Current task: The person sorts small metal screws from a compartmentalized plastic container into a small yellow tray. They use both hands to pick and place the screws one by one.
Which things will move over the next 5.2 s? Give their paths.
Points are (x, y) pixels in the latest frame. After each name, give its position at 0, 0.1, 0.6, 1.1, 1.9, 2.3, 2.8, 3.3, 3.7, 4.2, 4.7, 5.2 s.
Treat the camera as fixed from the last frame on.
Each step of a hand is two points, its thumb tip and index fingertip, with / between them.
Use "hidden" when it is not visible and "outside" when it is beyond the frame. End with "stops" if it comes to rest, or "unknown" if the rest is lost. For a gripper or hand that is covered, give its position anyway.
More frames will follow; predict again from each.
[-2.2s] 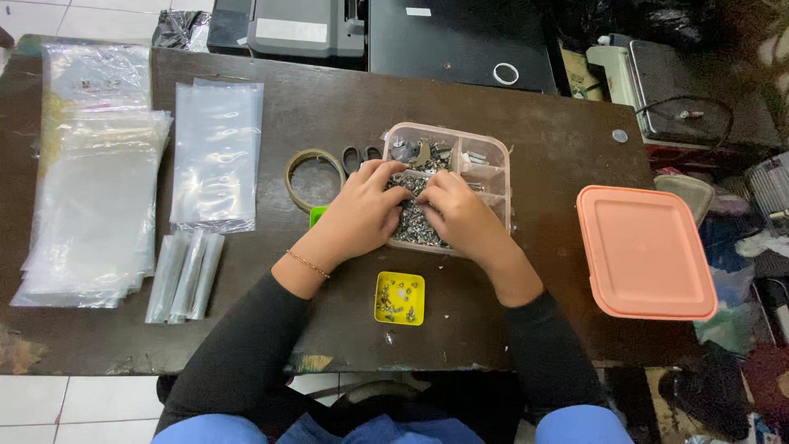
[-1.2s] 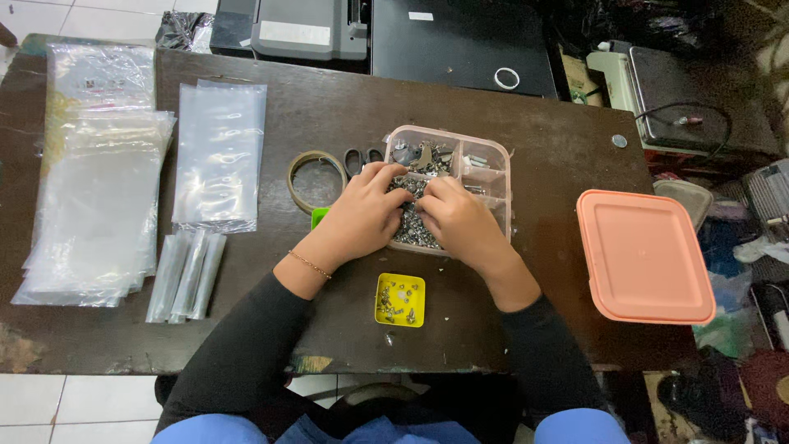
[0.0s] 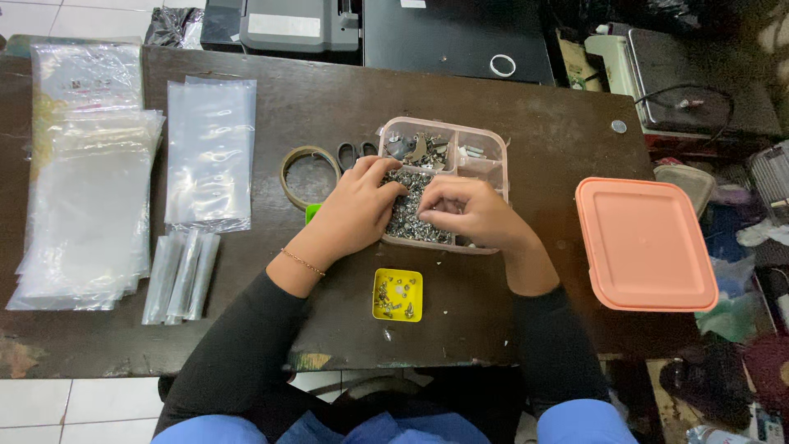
small metal screw: (419, 217) (418, 228) (405, 296) hidden hidden hidden hidden hidden hidden hidden hidden hidden
small metal screw: hidden hidden hidden hidden hidden hidden hidden hidden (432, 201) (402, 287) hidden hidden
left hand: (388, 202)/(399, 197) (388, 201)/(398, 196) (388, 201)/(398, 198) (389, 200)/(400, 194) (389, 201)/(398, 196) (389, 201)/(397, 196) (389, 202)/(398, 196) (389, 202)/(398, 196) (389, 200)/(398, 196) (389, 200)/(397, 194) (379, 191)/(396, 180) (379, 195)/(389, 193)
right hand: (422, 217)/(419, 216) (420, 229)/(415, 227) (407, 293)/(408, 291) (448, 188)/(442, 181) (443, 203)/(446, 200) (449, 203)/(445, 203) (444, 213)/(444, 211) (443, 212)/(446, 209) (438, 204)/(435, 201) (404, 286)/(402, 288) (412, 316)/(387, 301) (424, 199)/(422, 194)

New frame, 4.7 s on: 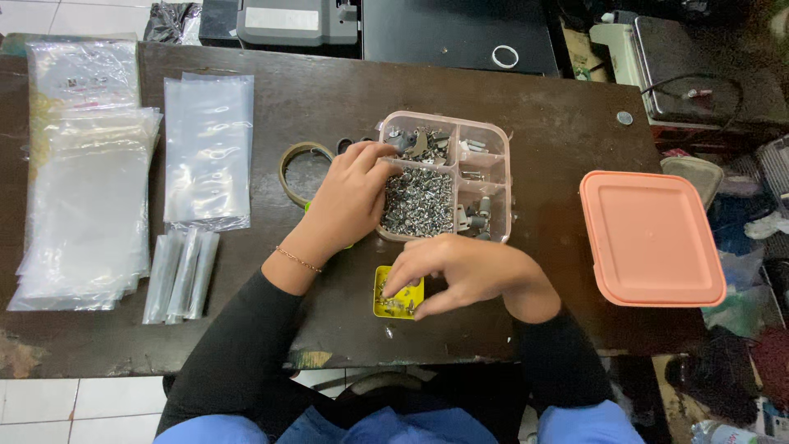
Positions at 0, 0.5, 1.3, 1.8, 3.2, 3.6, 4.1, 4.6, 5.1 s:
small metal screw: hidden hidden hidden hidden hidden hidden hidden (414, 210) (410, 264)
left hand: (378, 188)/(396, 177) (378, 192)/(389, 190) stops
right hand: (412, 315)/(386, 301) (424, 195)/(422, 190) (421, 194)/(427, 192) (417, 203)/(422, 199) (419, 259)/(410, 258) (416, 213)/(415, 208) (414, 218)/(418, 211) (417, 213)/(417, 207) (415, 261)/(408, 262)

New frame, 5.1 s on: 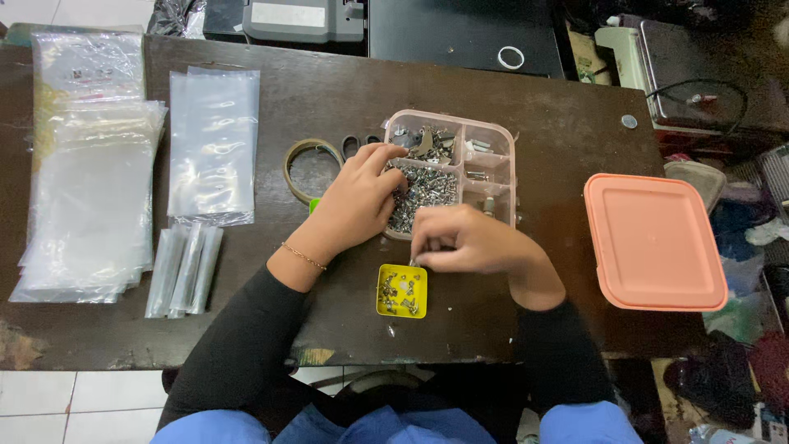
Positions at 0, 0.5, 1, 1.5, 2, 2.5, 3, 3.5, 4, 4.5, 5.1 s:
small metal screw: hidden hidden hidden hidden hidden hidden (422, 206) (425, 278) hidden hidden hidden
left hand: (385, 193)/(397, 191) (411, 230)/(407, 221) (411, 230)/(409, 227) (404, 221)/(396, 216) (398, 217)/(399, 214) (409, 223)/(403, 217) (418, 212)/(413, 211) (426, 284)/(424, 279) (407, 206)/(402, 201) (403, 196)/(399, 195) (401, 193)/(395, 193)
right hand: (420, 259)/(413, 260) (441, 225)/(434, 221) (426, 229)/(430, 223) (432, 221)/(427, 217) (429, 228)/(424, 218) (432, 211)/(433, 207) (435, 200)/(432, 195) (449, 186)/(445, 181) (452, 188)/(451, 181) (445, 195)/(448, 193) (442, 198)/(443, 197)

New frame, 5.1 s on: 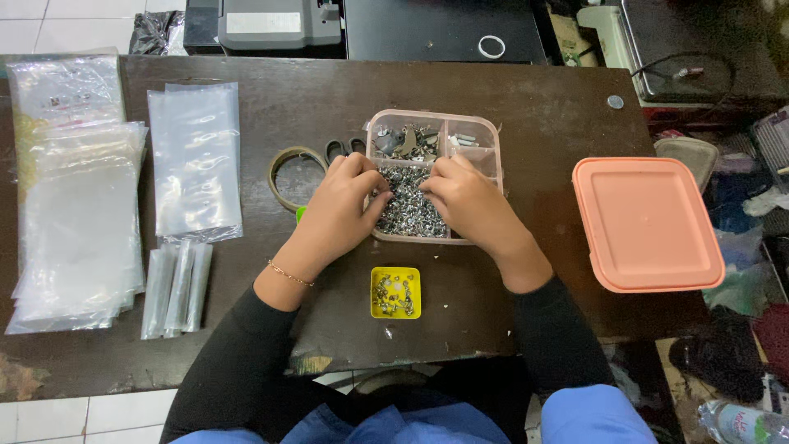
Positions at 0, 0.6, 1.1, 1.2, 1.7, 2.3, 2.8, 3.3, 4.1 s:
right hand: (429, 197)/(429, 196) (430, 188)/(428, 187) (410, 304)/(388, 301) (415, 286)/(389, 289) (437, 187)/(431, 179) (436, 203)/(431, 195) (436, 189)/(435, 184) (434, 197)/(435, 199) (434, 196)/(438, 194)

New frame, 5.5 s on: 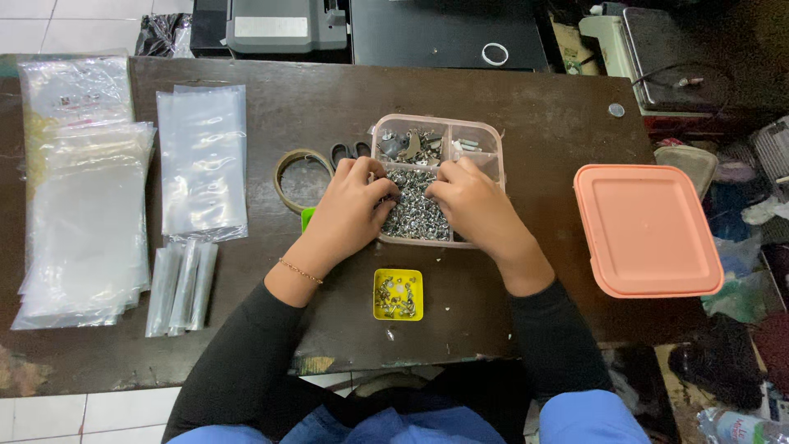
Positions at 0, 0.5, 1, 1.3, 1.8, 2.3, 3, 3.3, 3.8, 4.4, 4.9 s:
small metal screw: hidden hidden hidden (428, 198) (409, 259) hidden hidden hidden hidden hidden hidden
right hand: (437, 197)/(439, 201) (436, 197)/(439, 200) (433, 202)/(437, 203) (435, 201)/(436, 198) (417, 258)/(410, 260) (444, 185)/(439, 180) (437, 189)/(443, 187) (442, 192)/(439, 190) (438, 194)/(442, 191) (416, 280)/(397, 276) (412, 210)/(417, 205)

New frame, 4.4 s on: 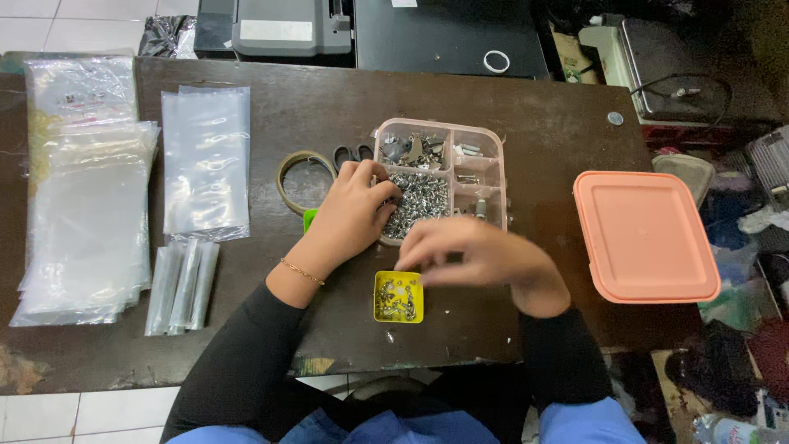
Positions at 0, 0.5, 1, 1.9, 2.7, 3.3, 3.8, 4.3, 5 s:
left hand: (390, 209)/(391, 200) (388, 208)/(389, 201) (388, 207)/(388, 200) (388, 205)/(394, 197) (386, 212)/(392, 210) (397, 226)/(398, 219) (400, 224)/(399, 224) (401, 229)/(404, 229) (405, 232)/(399, 228)
right hand: (417, 281)/(399, 277) (413, 213)/(419, 208) (412, 216)/(418, 212) (413, 211)/(421, 209) (414, 215)/(420, 210) (425, 211)/(422, 207) (424, 221)/(421, 217) (427, 228)/(423, 225) (425, 225)/(426, 218)

